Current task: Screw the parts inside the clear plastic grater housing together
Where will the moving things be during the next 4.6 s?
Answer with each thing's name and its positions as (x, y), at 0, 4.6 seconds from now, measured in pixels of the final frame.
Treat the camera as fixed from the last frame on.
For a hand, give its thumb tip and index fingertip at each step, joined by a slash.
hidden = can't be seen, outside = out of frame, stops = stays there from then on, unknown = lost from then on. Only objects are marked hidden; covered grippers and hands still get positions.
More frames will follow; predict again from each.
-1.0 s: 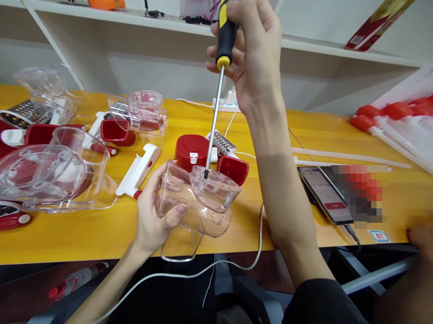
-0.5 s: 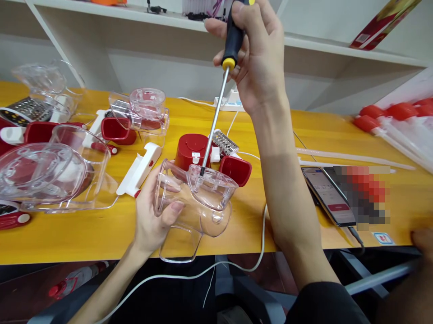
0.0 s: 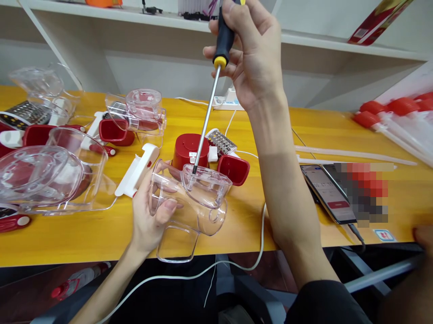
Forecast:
clear plastic grater housing: (189, 203) (202, 179)
left hand: (175, 197)/(168, 164) (214, 201)/(214, 168)

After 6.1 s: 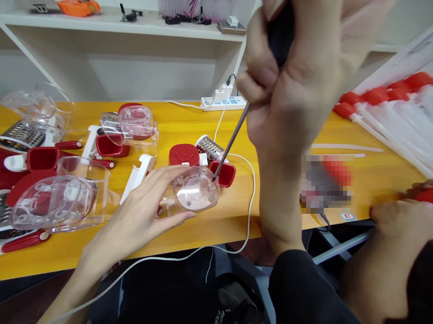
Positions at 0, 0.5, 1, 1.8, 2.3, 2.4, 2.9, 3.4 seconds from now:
clear plastic grater housing: (191, 192) (191, 190) (192, 192) (192, 192) (192, 195) (193, 195) (191, 206) (190, 205)
black and yellow screwdriver: (254, 95) (287, 102) (304, 120) (316, 121) (375, 118) (380, 119) (391, 104) (360, 77)
left hand: (193, 213)/(190, 170) (193, 211)/(191, 168) (197, 209)/(192, 165) (197, 209)/(194, 168) (197, 217)/(210, 185) (196, 211)/(213, 188) (199, 208)/(209, 178) (194, 206)/(205, 174)

